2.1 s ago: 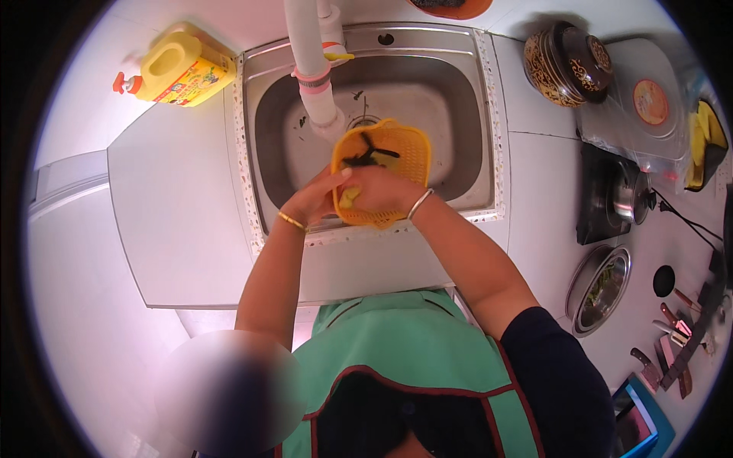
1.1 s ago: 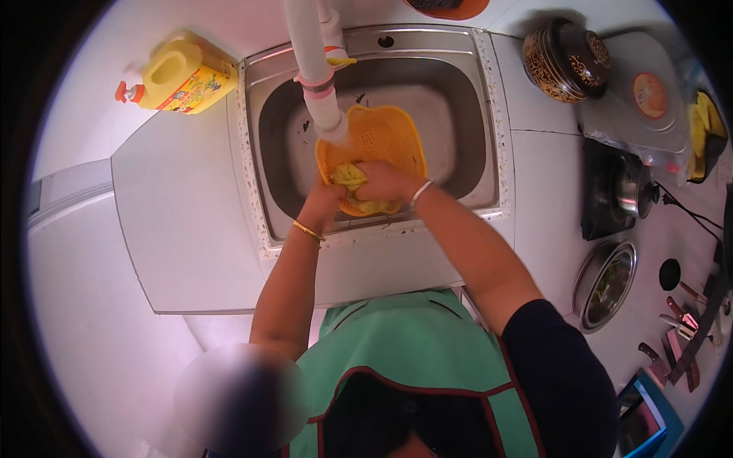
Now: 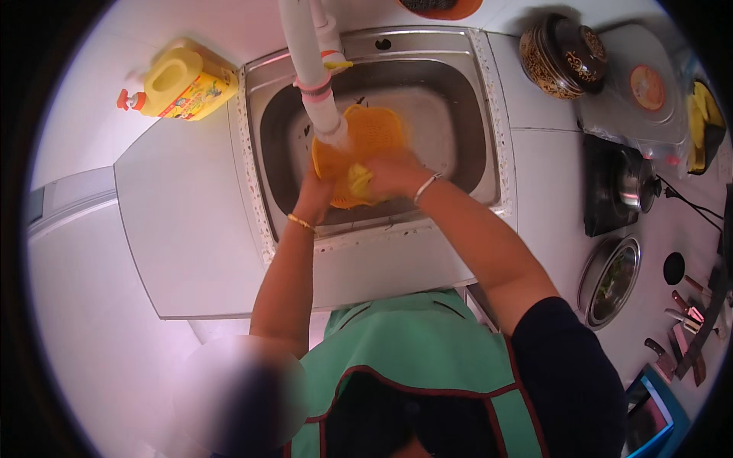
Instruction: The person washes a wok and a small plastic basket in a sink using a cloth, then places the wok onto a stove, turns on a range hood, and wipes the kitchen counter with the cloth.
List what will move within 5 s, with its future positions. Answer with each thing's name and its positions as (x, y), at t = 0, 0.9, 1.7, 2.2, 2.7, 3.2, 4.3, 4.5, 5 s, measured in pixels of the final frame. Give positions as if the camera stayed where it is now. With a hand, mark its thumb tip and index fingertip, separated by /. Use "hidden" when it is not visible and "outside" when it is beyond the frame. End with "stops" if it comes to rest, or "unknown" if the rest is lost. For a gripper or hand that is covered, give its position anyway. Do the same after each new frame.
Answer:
orange plastic basket: (360, 155) (359, 149) (324, 137) (363, 161) (314, 147) (287, 168) (215, 182) stops
yellow and gray cloth: (362, 181) (402, 196) (422, 178) (368, 120) (414, 156) (360, 143) (361, 171) (363, 196) (364, 195)
left hand: (337, 175)/(332, 147) (320, 160)/(325, 134) (319, 163)/(320, 155) (365, 194)/(366, 195) (291, 180)/(285, 173) (270, 208)/(266, 204) (345, 158)/(372, 152) (368, 176)/(381, 169) (377, 168)/(375, 158)
right hand: (365, 183)/(363, 167) (405, 197)/(401, 188) (417, 191)/(409, 170) (378, 113)/(374, 117) (429, 143)/(420, 148) (368, 135)/(371, 124) (389, 187)/(369, 168) (388, 179)/(357, 166) (376, 170)/(380, 163)

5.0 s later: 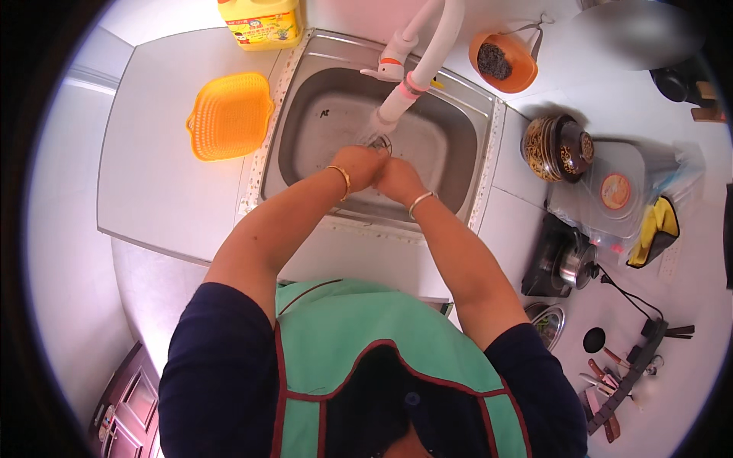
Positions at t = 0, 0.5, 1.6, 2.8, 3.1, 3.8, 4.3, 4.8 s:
yellow and gray cloth: (364, 187) (366, 187) (359, 194) (340, 155) (352, 161) (412, 194) (484, 295) (472, 228)
left hand: (375, 172)/(376, 163) (365, 177)/(365, 168) (364, 189)/(361, 176) (347, 153)/(339, 143) (355, 156)/(349, 154) (398, 204)/(407, 200) (428, 287)/(439, 274) (394, 276)/(401, 263)
right hand: (373, 173)/(378, 169) (356, 192)/(358, 195) (370, 208)/(374, 195) (377, 135)/(377, 130) (372, 163)/(370, 153) (426, 205)/(420, 193) (483, 304)/(491, 298) (458, 239)/(474, 229)

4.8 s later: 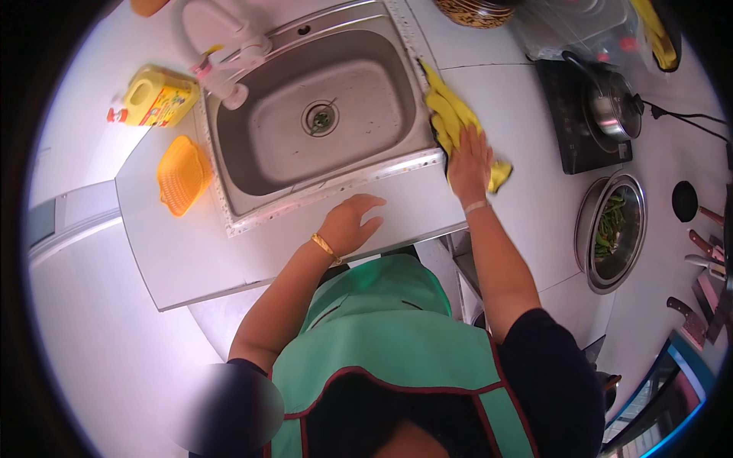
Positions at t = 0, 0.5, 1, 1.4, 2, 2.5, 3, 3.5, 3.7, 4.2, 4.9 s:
orange plastic basket: (183, 175) (183, 175) (183, 175) (183, 175) (205, 206) (218, 263) (207, 266) (195, 249) (189, 267) (175, 227) (192, 224)
yellow and gray cloth: (460, 128) (307, 187) (258, 252) (294, 205) (172, 254) (246, 312) (193, 223) (193, 225) (211, 258) (231, 236) (246, 259)
left hand: (378, 221)/(381, 204) (273, 252)/(277, 239) (230, 263)/(234, 259) (228, 252)/(232, 248) (221, 228)/(225, 224) (212, 240)/(215, 222) (202, 250)/(191, 215) (196, 257)/(181, 222) (184, 257)/(172, 225) (181, 250)/(184, 236) (205, 247)/(213, 236)
right hand: (452, 149)/(464, 128) (284, 193)/(291, 176) (247, 267)/(240, 256) (287, 199)/(279, 192) (181, 280)/(170, 256) (202, 238)/(196, 250) (170, 210)/(172, 209) (187, 233)/(193, 213) (212, 265)/(214, 255) (225, 239)/(217, 223) (228, 264)/(223, 251)

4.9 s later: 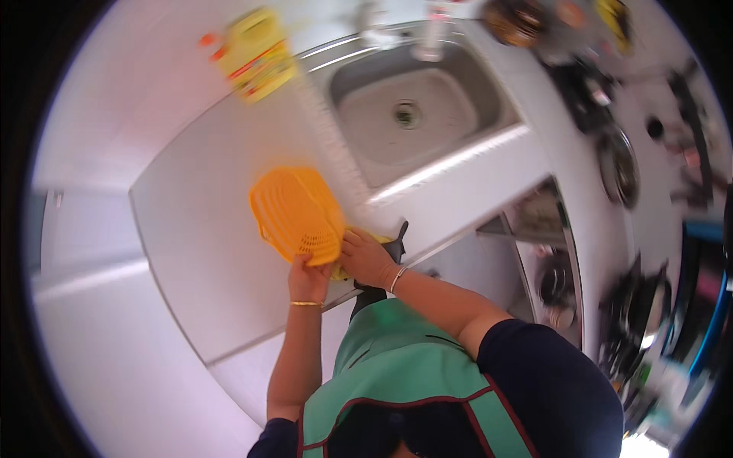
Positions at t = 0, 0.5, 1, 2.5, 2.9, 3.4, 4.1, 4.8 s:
orange plastic basket: (298, 215) (511, 288) (547, 304) hidden (549, 295) (549, 295) hidden hidden
yellow and gray cloth: (369, 252) (523, 286) (531, 331) (572, 272) (581, 334) (594, 399) (603, 380) (603, 360)
left hand: (307, 250)/(312, 237) (491, 288)/(496, 286) (528, 304)/(528, 297) (561, 280)/(558, 282) (584, 328)/(584, 328) (597, 390)/(594, 393) (600, 377)/(599, 375) (605, 371)/(605, 370)
right hand: (342, 266)/(333, 251) (526, 289)/(517, 283) (535, 331)/(536, 324) (561, 280)/(564, 271) (590, 325)/(586, 321) (598, 407)/(600, 399) (603, 388)/(605, 390) (600, 361)/(607, 355)

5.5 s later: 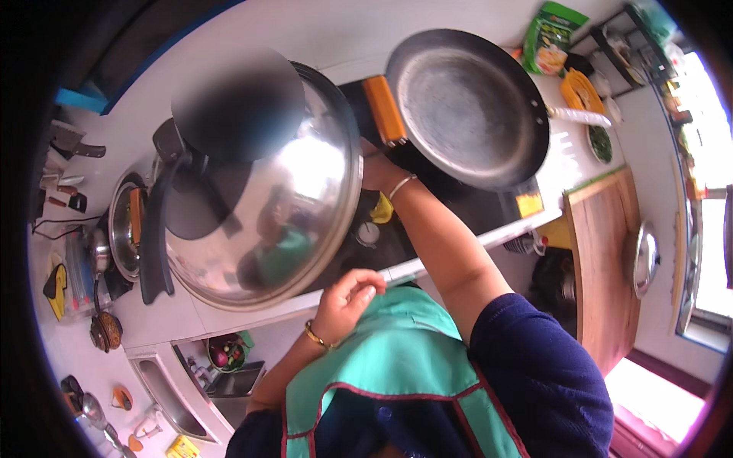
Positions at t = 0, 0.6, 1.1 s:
yellow and gray cloth: (378, 200) (424, 224) (273, 283)
left hand: (375, 289)/(382, 280) (395, 328)/(402, 319) (273, 349)/(278, 343)
right hand: (340, 160)/(332, 146) (430, 246)/(435, 227) (273, 281)/(273, 255)

